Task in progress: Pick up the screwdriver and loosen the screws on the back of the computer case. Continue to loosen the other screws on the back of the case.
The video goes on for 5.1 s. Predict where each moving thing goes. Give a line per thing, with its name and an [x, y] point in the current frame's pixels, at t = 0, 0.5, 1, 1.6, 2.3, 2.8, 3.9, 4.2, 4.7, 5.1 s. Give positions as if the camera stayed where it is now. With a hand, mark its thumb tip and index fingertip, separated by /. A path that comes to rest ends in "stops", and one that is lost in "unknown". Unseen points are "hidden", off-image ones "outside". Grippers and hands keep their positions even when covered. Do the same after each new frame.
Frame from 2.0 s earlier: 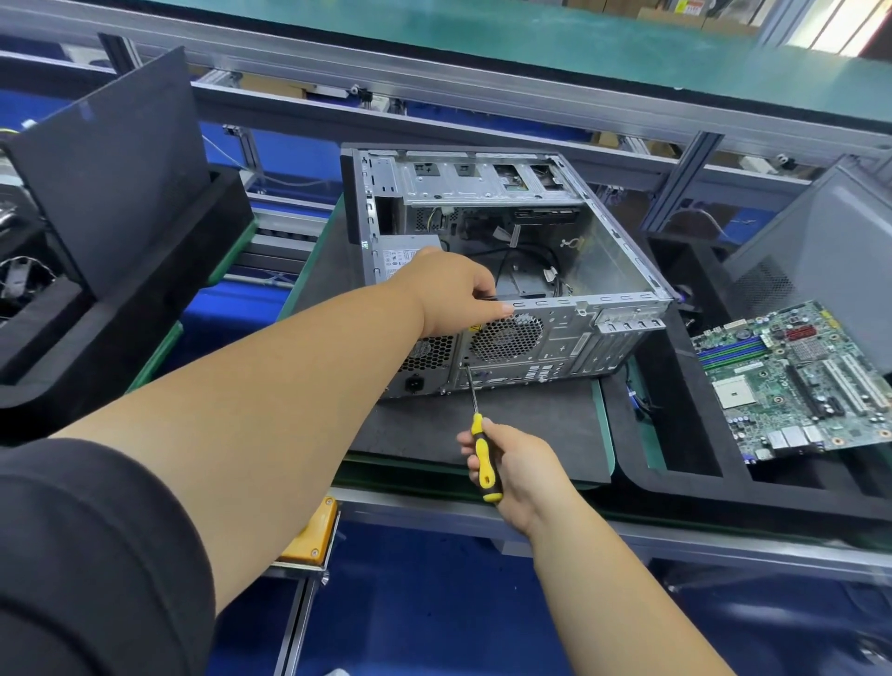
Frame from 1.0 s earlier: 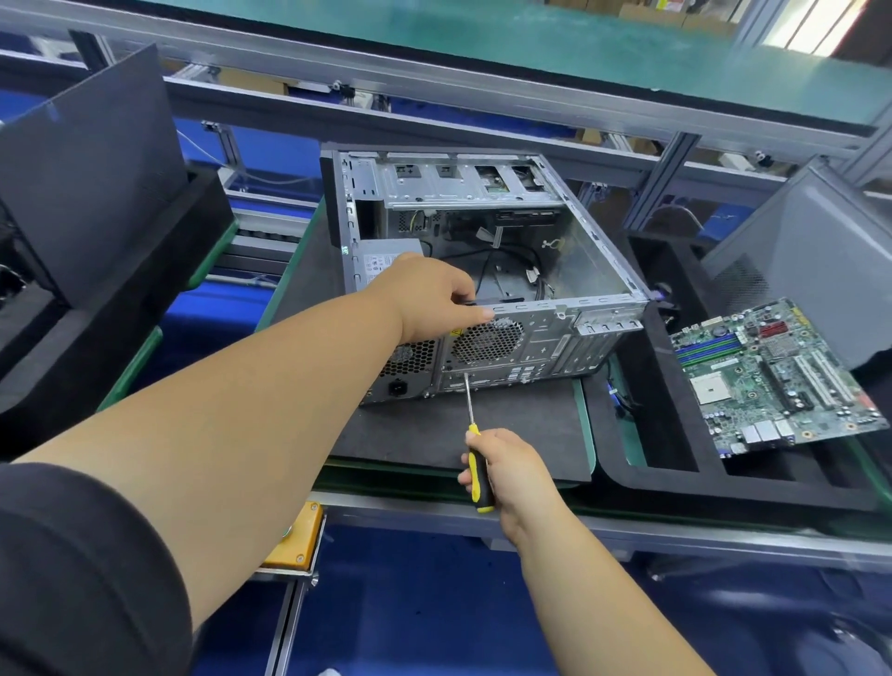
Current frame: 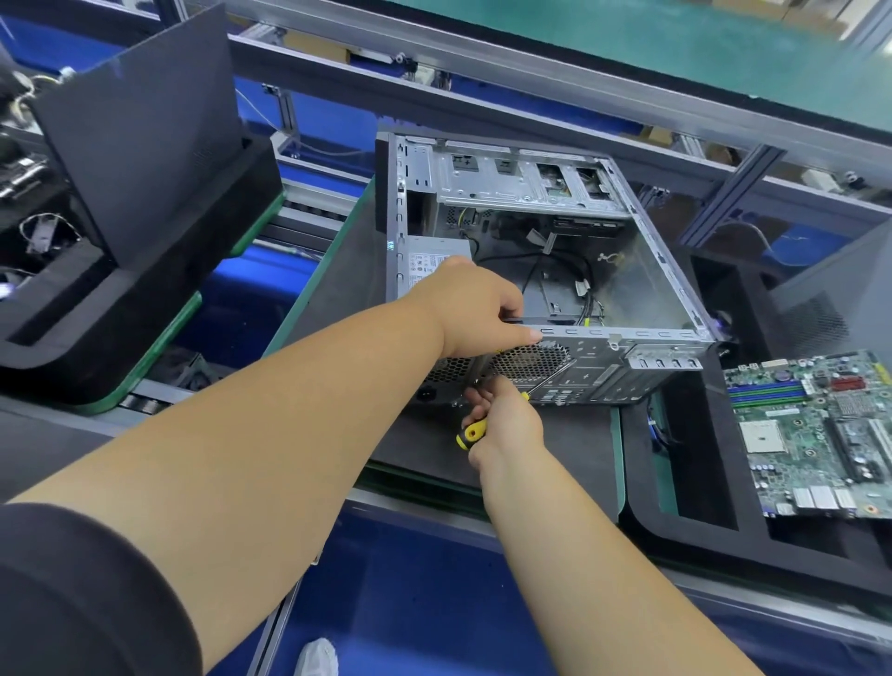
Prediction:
yellow and black screwdriver: [488, 422] [482, 422] [483, 424] [494, 432] [733, 454] outside [793, 303] [722, 325] [714, 322] [739, 251]
black cooling fan: hidden hidden hidden hidden [559, 320] [799, 273] [731, 299] [690, 333] [679, 351] [678, 382]
left hand: [541, 325]/[506, 328] [541, 327]/[500, 333] [530, 306]/[495, 331] [531, 308]/[500, 330] [557, 284]/[544, 302] [758, 233]/[723, 263] [656, 242]/[649, 238] [622, 234]/[624, 241] [612, 272]/[623, 271] [602, 263]/[617, 263]
right hand: [483, 382]/[473, 385] [482, 382]/[473, 386] [484, 382]/[471, 385] [489, 395]/[481, 397] [695, 435]/[700, 440] [856, 323]/[866, 309] [754, 295]/[777, 308] [695, 326]/[723, 340] [699, 321]/[718, 333] [734, 268]/[731, 254]

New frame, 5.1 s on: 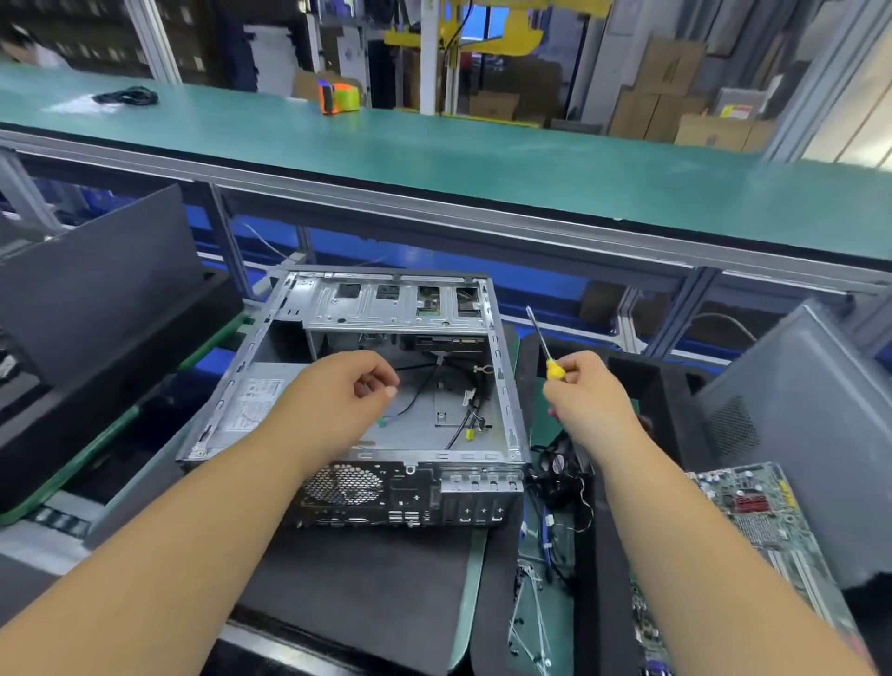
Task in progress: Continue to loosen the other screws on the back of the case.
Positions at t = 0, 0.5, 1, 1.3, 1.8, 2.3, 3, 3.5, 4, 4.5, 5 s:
yellow and black screwdriver: [555, 368] [316, 407] [261, 548] [262, 549] [264, 545] [274, 547] [257, 562] [258, 548] [255, 565] [260, 567] [245, 581]
left hand: [389, 389]/[398, 390] [212, 454]/[227, 429] [261, 522]/[289, 427] [260, 517]/[292, 428] [259, 509]/[292, 426] [258, 501]/[292, 427] [278, 459]/[307, 435] [279, 460]/[311, 433] [276, 462]/[313, 431] [275, 456]/[311, 437] [290, 460]/[313, 400]
right hand: [551, 385]/[550, 371] [320, 412]/[312, 413] [262, 548]/[255, 555] [263, 544]/[256, 552] [266, 546]/[254, 549] [275, 550]/[267, 549] [268, 539]/[230, 560] [264, 536]/[234, 560] [251, 537]/[234, 565] [250, 551]/[243, 570] [249, 552]/[220, 578]

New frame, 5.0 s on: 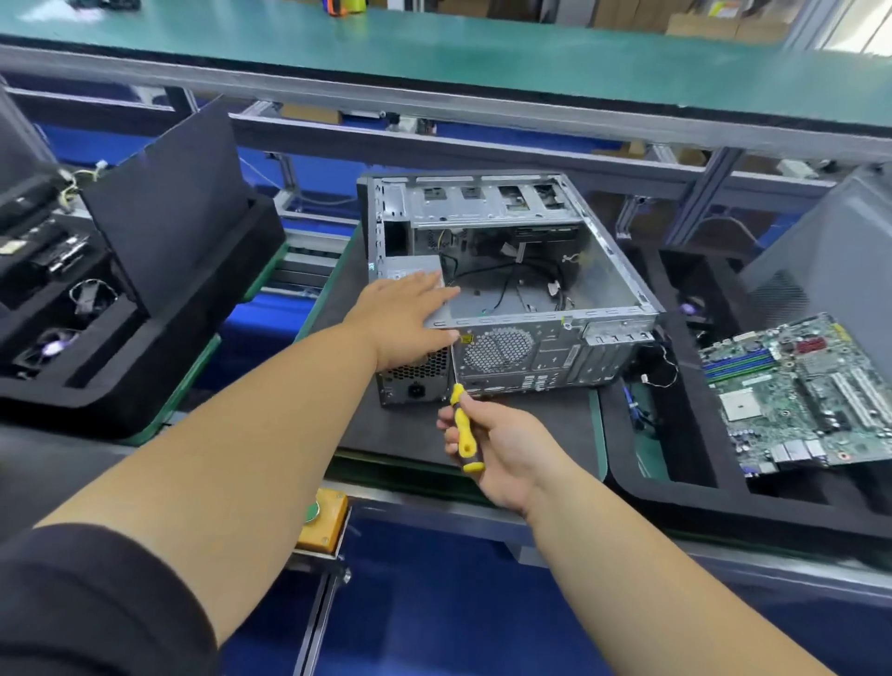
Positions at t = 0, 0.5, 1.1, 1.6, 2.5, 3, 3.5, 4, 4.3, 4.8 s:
left hand: [456, 329]/[457, 281] [450, 330]/[457, 285] [444, 330]/[456, 289] [435, 340]/[458, 289] [431, 330]/[458, 291] [429, 327]/[458, 291] [423, 313]/[456, 283] [414, 344]/[428, 353] [431, 347]/[457, 354] [438, 344]/[460, 348]

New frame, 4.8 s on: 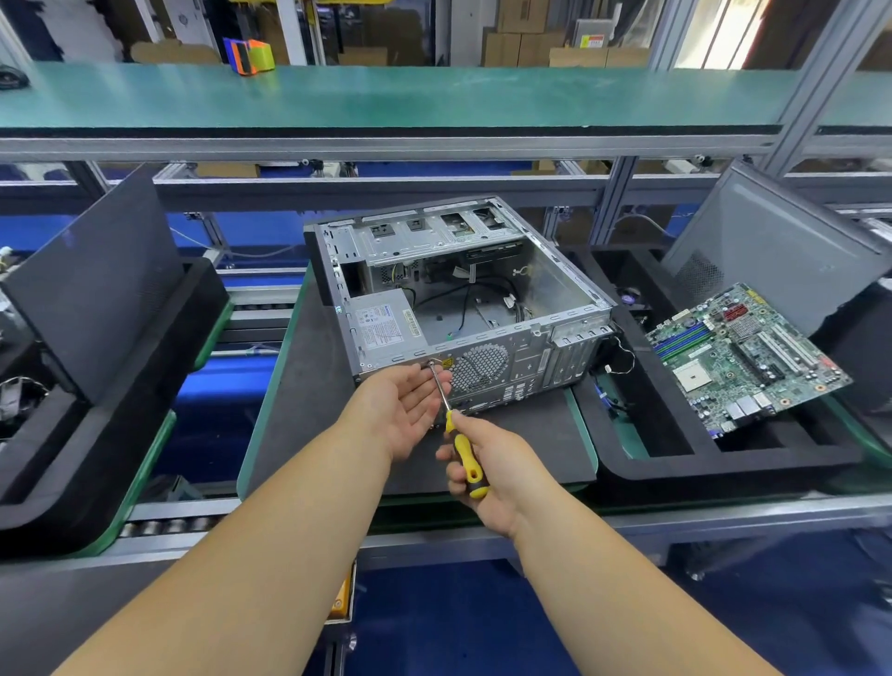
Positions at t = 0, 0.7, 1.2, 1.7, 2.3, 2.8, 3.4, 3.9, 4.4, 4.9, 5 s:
yellow and black screwdriver: [456, 432] [460, 428] [459, 430] [458, 433] [463, 429] [464, 432] [468, 416] [478, 412] [470, 414] stops
left hand: [422, 372]/[445, 372] [429, 368]/[446, 370] [434, 369]/[445, 370] [437, 364]/[444, 369] [433, 367]/[446, 369] [433, 368]/[449, 369] [436, 356]/[444, 365] [435, 361]/[445, 366] [431, 365]/[446, 366] [436, 354]/[442, 364] [436, 357]/[442, 364]
right hand: [448, 415]/[436, 436] [456, 408]/[435, 434] [434, 420]/[446, 425] [440, 422]/[427, 439] [449, 412]/[447, 432] [458, 419]/[445, 430] [452, 420]/[470, 412] [476, 421]/[486, 402] [467, 418]/[469, 407] [458, 437]/[470, 406] [453, 429]/[469, 403]

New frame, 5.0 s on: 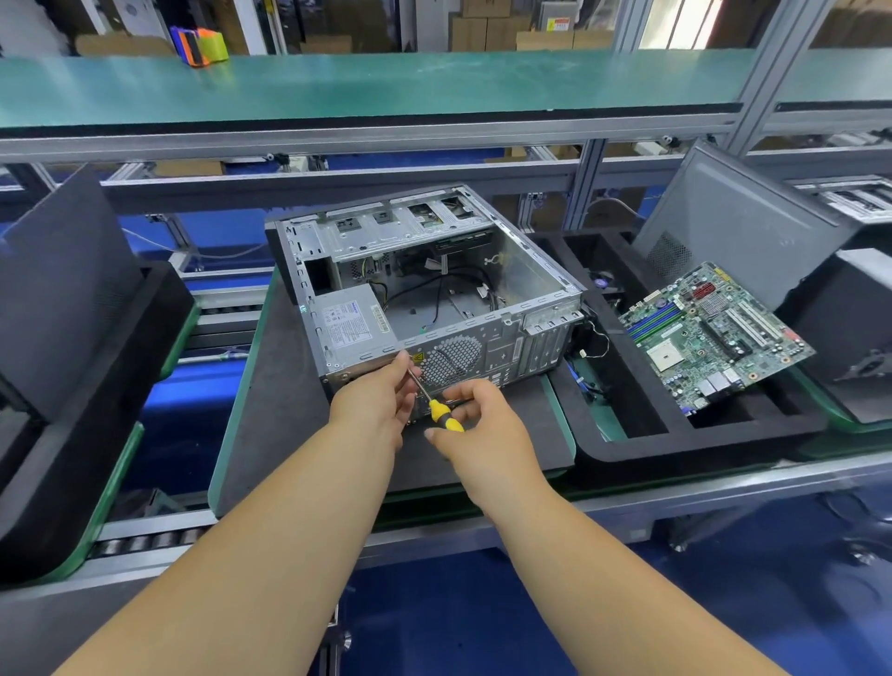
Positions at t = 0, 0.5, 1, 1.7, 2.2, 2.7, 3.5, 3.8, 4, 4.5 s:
yellow and black screwdriver: [440, 411] [461, 406] [556, 367] [654, 369] [604, 352] [426, 404] [379, 427] [378, 428] [377, 427] [376, 442]
left hand: [406, 352]/[413, 359] [402, 349]/[413, 354] [518, 365]/[533, 385] [559, 379]/[581, 380] [522, 356]/[546, 344] [337, 404]/[352, 344] [326, 379]/[349, 341] stops
right hand: [425, 425]/[440, 397] [457, 419]/[456, 405] [524, 374]/[517, 367] [629, 375]/[630, 372] [591, 364]/[591, 355] [426, 417]/[421, 412] [381, 424]/[370, 431] [380, 424]/[370, 436] [378, 422]/[368, 436] [375, 431]/[358, 439]

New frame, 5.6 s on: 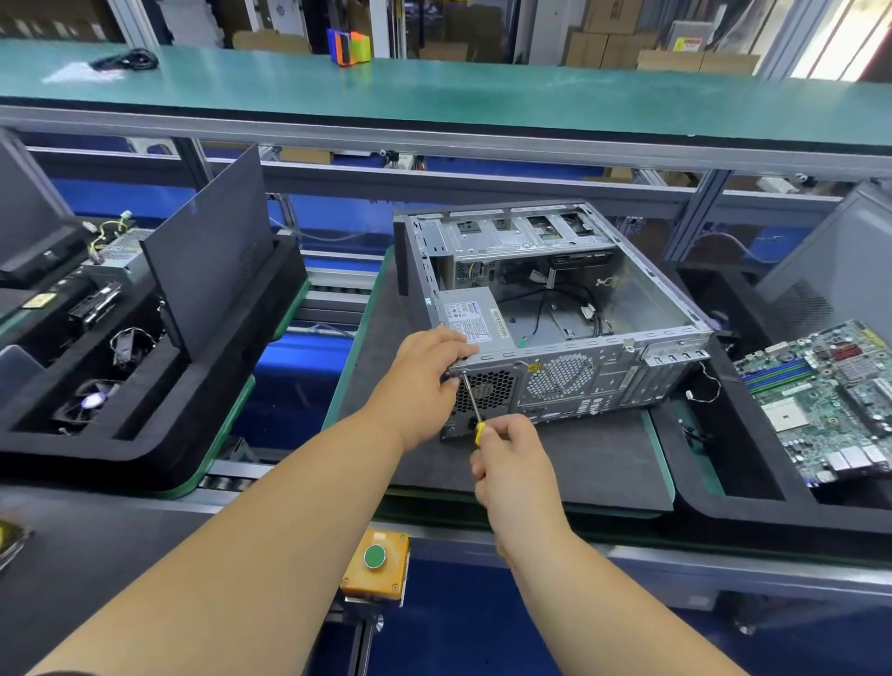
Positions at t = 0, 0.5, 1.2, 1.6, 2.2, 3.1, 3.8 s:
left hand: [447, 375]/[473, 345] [439, 378]/[472, 346] [440, 388]/[476, 347] [450, 398]/[467, 395] [480, 388]/[480, 404] [468, 389]/[488, 388] [477, 384]/[476, 395]
right hand: [488, 430]/[478, 429] [476, 417]/[452, 447] [487, 427]/[458, 455] [483, 428]/[467, 451] [492, 431]/[450, 452] [466, 435]/[461, 457] [465, 433]/[461, 448]

